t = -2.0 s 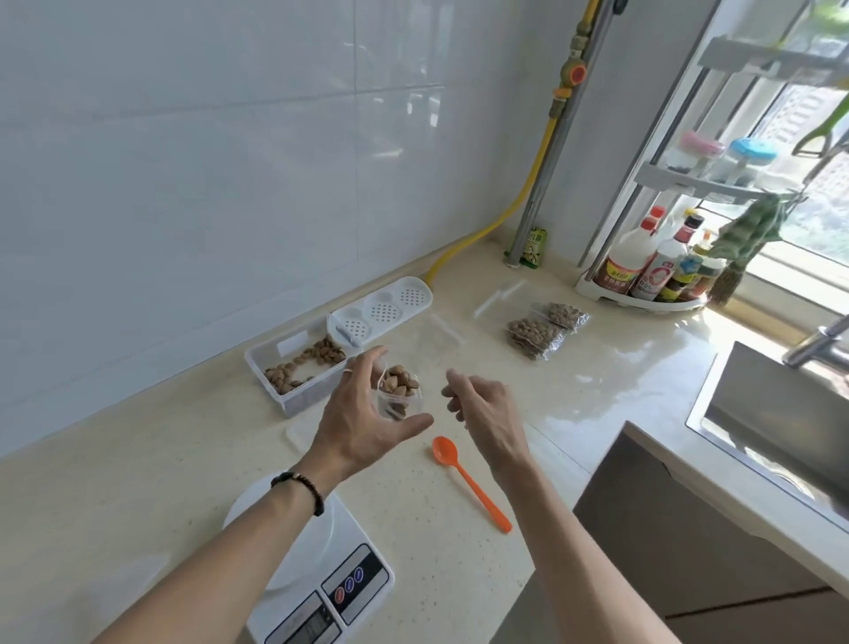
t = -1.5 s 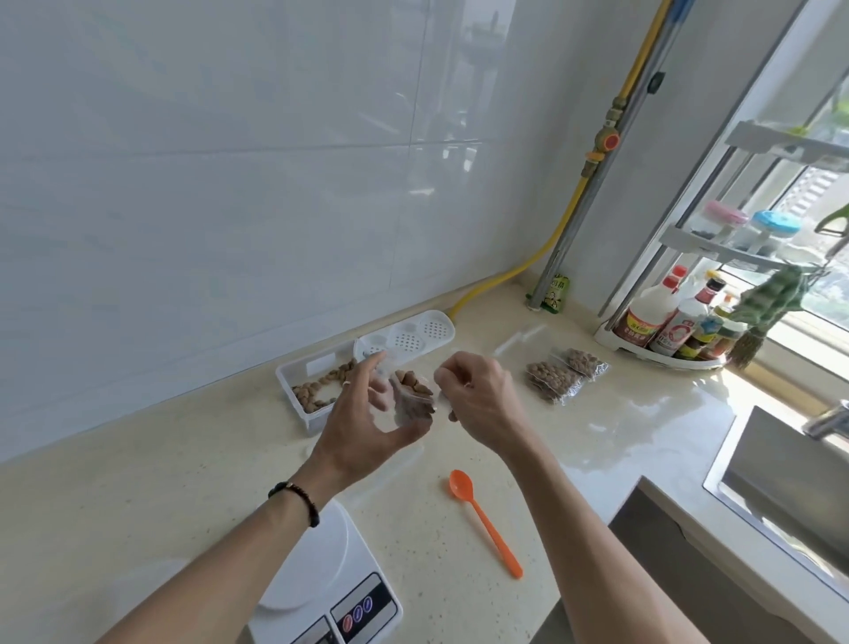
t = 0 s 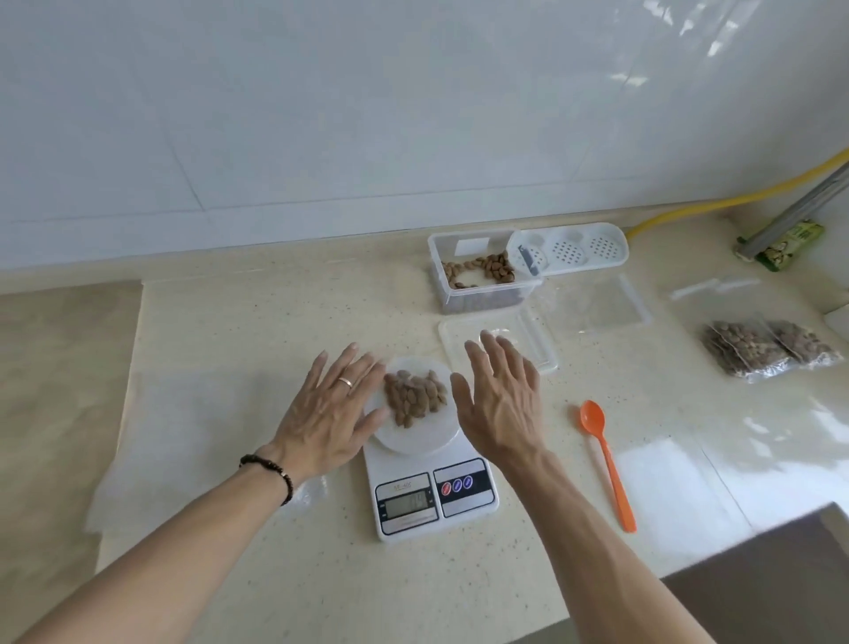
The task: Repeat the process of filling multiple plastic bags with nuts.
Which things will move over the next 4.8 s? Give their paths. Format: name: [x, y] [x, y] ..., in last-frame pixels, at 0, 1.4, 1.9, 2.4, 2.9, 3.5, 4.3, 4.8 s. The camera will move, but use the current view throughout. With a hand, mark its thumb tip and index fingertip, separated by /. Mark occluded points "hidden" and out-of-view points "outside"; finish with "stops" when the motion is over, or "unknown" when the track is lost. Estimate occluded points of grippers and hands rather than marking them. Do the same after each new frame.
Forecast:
clear zip bag of nuts: [419, 389] [461, 389] [453, 364] [489, 325] [542, 343] [520, 336] [689, 313] [756, 291]
left hand: [382, 405]/[375, 365] [501, 336]/[487, 320] [503, 306]/[483, 316] [506, 250]/[489, 275] [579, 220]/[573, 254] [555, 203]/[552, 235] [712, 224]/[712, 249] [743, 227]/[748, 239]
right hand: [457, 372]/[470, 347] [534, 384]/[528, 397] [512, 355]/[505, 366] [552, 291]/[538, 319] [622, 233]/[607, 278] [597, 232]/[602, 266] [782, 247]/[759, 269] [787, 342]/[809, 345]

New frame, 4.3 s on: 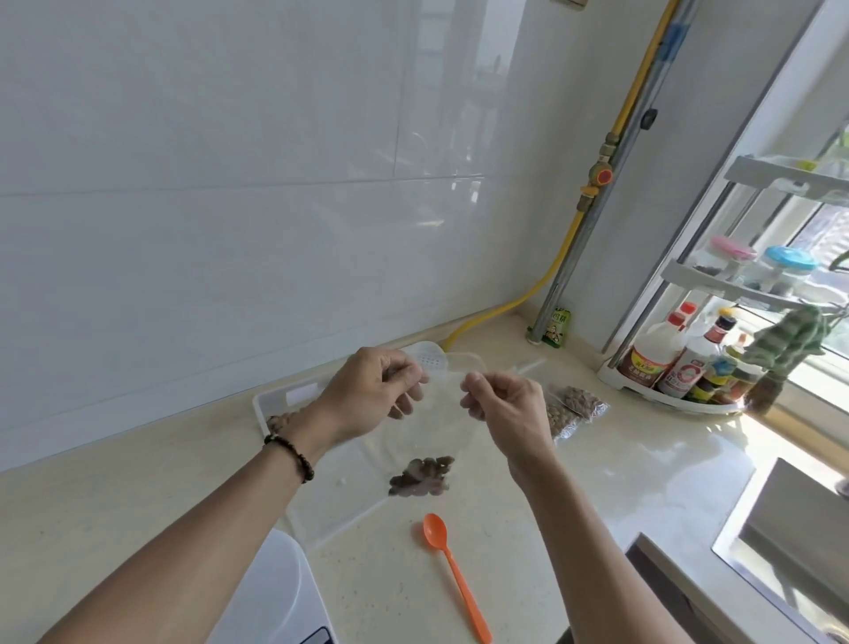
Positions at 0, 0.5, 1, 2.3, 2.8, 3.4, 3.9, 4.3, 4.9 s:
clear zip bag of nuts: [431, 432] [521, 378] [541, 401] stops
clear zip bag of nuts: hidden hidden hidden [441, 401] [430, 402] [269, 553] [267, 567] [251, 562] [251, 562]
left hand: [417, 366]/[426, 382] [491, 337]/[497, 345] [516, 369]/[508, 378] [430, 412]/[412, 376] [387, 399]/[395, 397] [222, 503]/[227, 497] [216, 538]/[210, 511] outside/[170, 640] outside
right hand: [468, 371]/[459, 390] [552, 412]/[564, 411] [573, 408]/[592, 414] [487, 385]/[479, 386] [485, 396]/[473, 394] [323, 564]/[323, 563] [331, 540]/[335, 551] [327, 630]/[336, 608] outside

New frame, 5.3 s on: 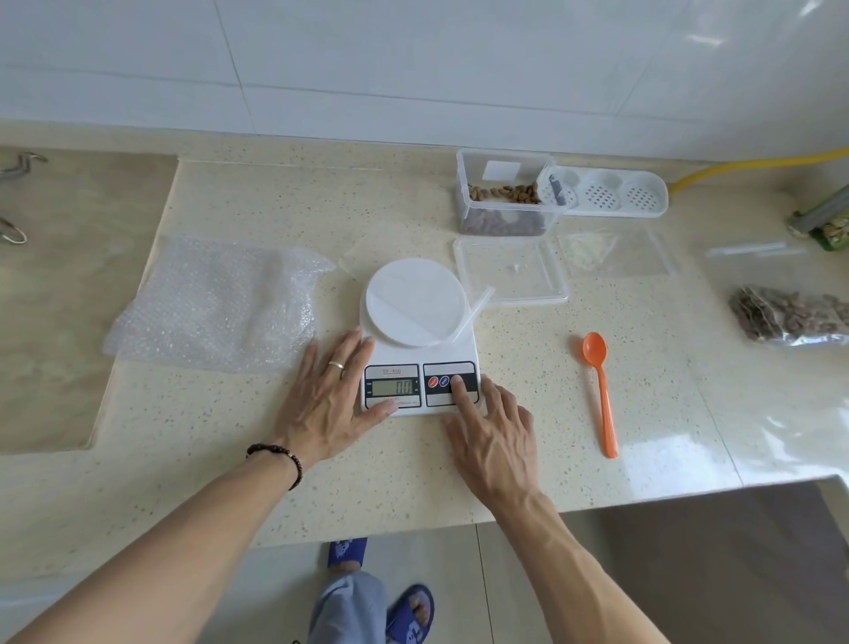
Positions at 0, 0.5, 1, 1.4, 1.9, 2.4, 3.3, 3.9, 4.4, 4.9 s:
orange plastic spoon: [604, 394] [604, 394] [606, 398] [552, 333] [517, 279] [560, 200] [540, 140] [537, 162] [571, 164] [519, 201]
clear zip bag of nuts: [417, 289] [417, 289] [417, 289] [417, 289] [440, 301] [487, 254] [490, 200] [481, 192] [456, 199] [440, 203]
left hand: [395, 399]/[366, 339] [410, 407]/[391, 352] [522, 435]/[506, 384] [487, 339]/[471, 302] [452, 253]/[454, 236] [471, 195]/[475, 205] [483, 230]/[480, 129] [473, 195]/[474, 149] [466, 195]/[454, 148] [455, 196]/[441, 148]
right hand: [453, 425]/[461, 384] [482, 414]/[490, 378] [618, 427]/[612, 417] [555, 362]/[561, 354] [495, 301]/[496, 304] [524, 241]/[516, 234] [511, 183]/[508, 177] [554, 172]/[542, 185] [593, 149]/[593, 145] [549, 188]/[541, 185]

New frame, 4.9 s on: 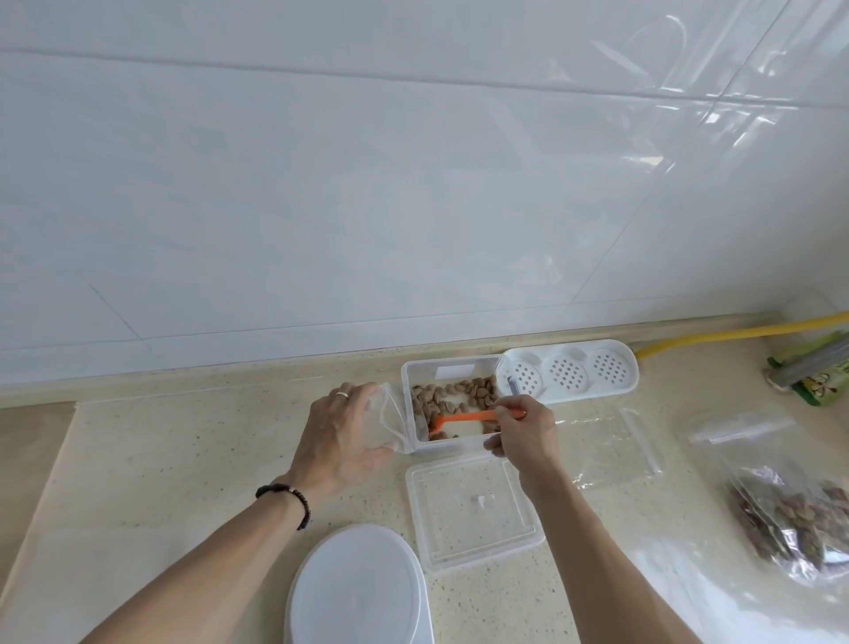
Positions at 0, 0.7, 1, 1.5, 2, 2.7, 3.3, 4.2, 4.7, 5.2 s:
orange plastic spoon: [475, 416] [510, 378] [489, 380] [518, 371] [469, 411] [514, 381] [495, 388] [480, 421] [515, 392] [487, 376]
clear zip bag of nuts: [387, 420] [420, 403] [426, 402] [410, 399] [400, 416] [414, 408] [435, 404] [410, 412] [411, 407] [422, 397]
left hand: [398, 442]/[378, 380] [422, 418]/[401, 360] [432, 413]/[410, 359] [424, 416]/[396, 360] [416, 440]/[390, 380] [418, 424]/[401, 368] [450, 422]/[419, 362] [427, 434]/[398, 370] [427, 426]/[399, 372] [437, 419]/[412, 362]
right hand: [506, 410]/[497, 406] [552, 381]/[545, 375] [520, 370]/[511, 369] [553, 371]/[544, 368] [497, 406]/[488, 406] [558, 382]/[551, 378] [531, 380]/[520, 386] [510, 412]/[502, 413] [558, 395]/[553, 391] [525, 373]/[515, 380]

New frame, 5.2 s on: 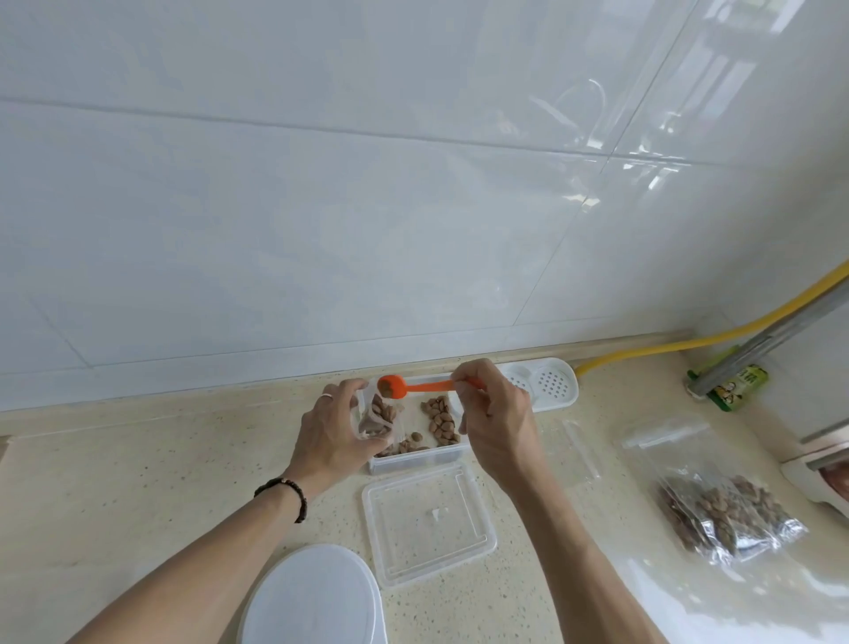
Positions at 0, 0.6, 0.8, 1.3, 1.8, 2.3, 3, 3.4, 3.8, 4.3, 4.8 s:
orange plastic spoon: [430, 386] [461, 409] [448, 430] [436, 433] [459, 383] [443, 379] [564, 516] outside outside stops
clear zip bag of nuts: [377, 414] [366, 416] [361, 421] [360, 424] [379, 412] [389, 402] [450, 446] [494, 536] [500, 545] [482, 516] [458, 503]
left hand: [391, 434]/[367, 381] [376, 437]/[350, 384] [372, 443]/[346, 387] [369, 446]/[343, 389] [390, 429]/[361, 377] [401, 424]/[372, 374] [468, 485]/[434, 417] [515, 596]/[484, 500] [515, 605]/[488, 510] [509, 612]/[465, 483] [427, 466]/[432, 485]
right hand: [466, 384]/[456, 390] [487, 400]/[477, 405] [477, 415]/[466, 418] [471, 426]/[462, 425] [501, 380]/[492, 377] [480, 379]/[467, 383] [598, 548]/[594, 529] outside [587, 634]/outside [521, 561]/[516, 592] [509, 529]/[505, 562]

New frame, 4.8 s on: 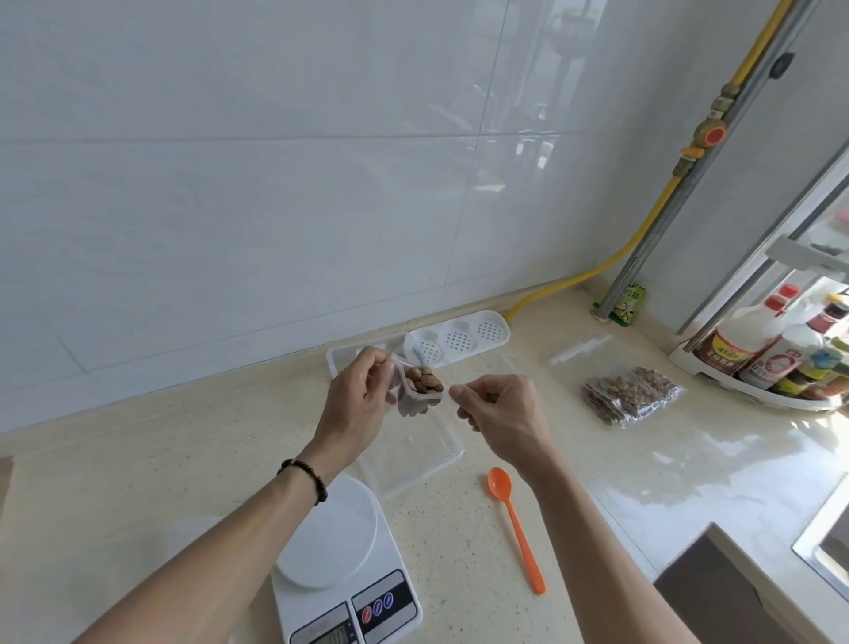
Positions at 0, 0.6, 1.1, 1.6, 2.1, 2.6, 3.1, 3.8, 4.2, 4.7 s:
clear zip bag of nuts: [418, 392] [381, 396] [351, 447] [343, 496] [328, 511] [328, 511] [328, 511] [359, 504] [352, 460] [376, 423]
left hand: [388, 361]/[394, 374] [338, 357]/[343, 377] [343, 370]/[347, 382] [327, 470]/[316, 468] [289, 516]/[280, 486] [265, 573]/[248, 532] [290, 531]/[274, 484] [400, 444]/[391, 433] [379, 390]/[372, 398] [351, 349]/[355, 366]
right hand: [450, 385]/[452, 405] [413, 353]/[415, 375] [388, 385]/[386, 393] [421, 474]/[414, 477] [380, 475]/[392, 437] [327, 499]/[334, 446] [358, 479]/[372, 433] [429, 506]/[424, 513] [415, 432]/[407, 441] [416, 358]/[410, 388]

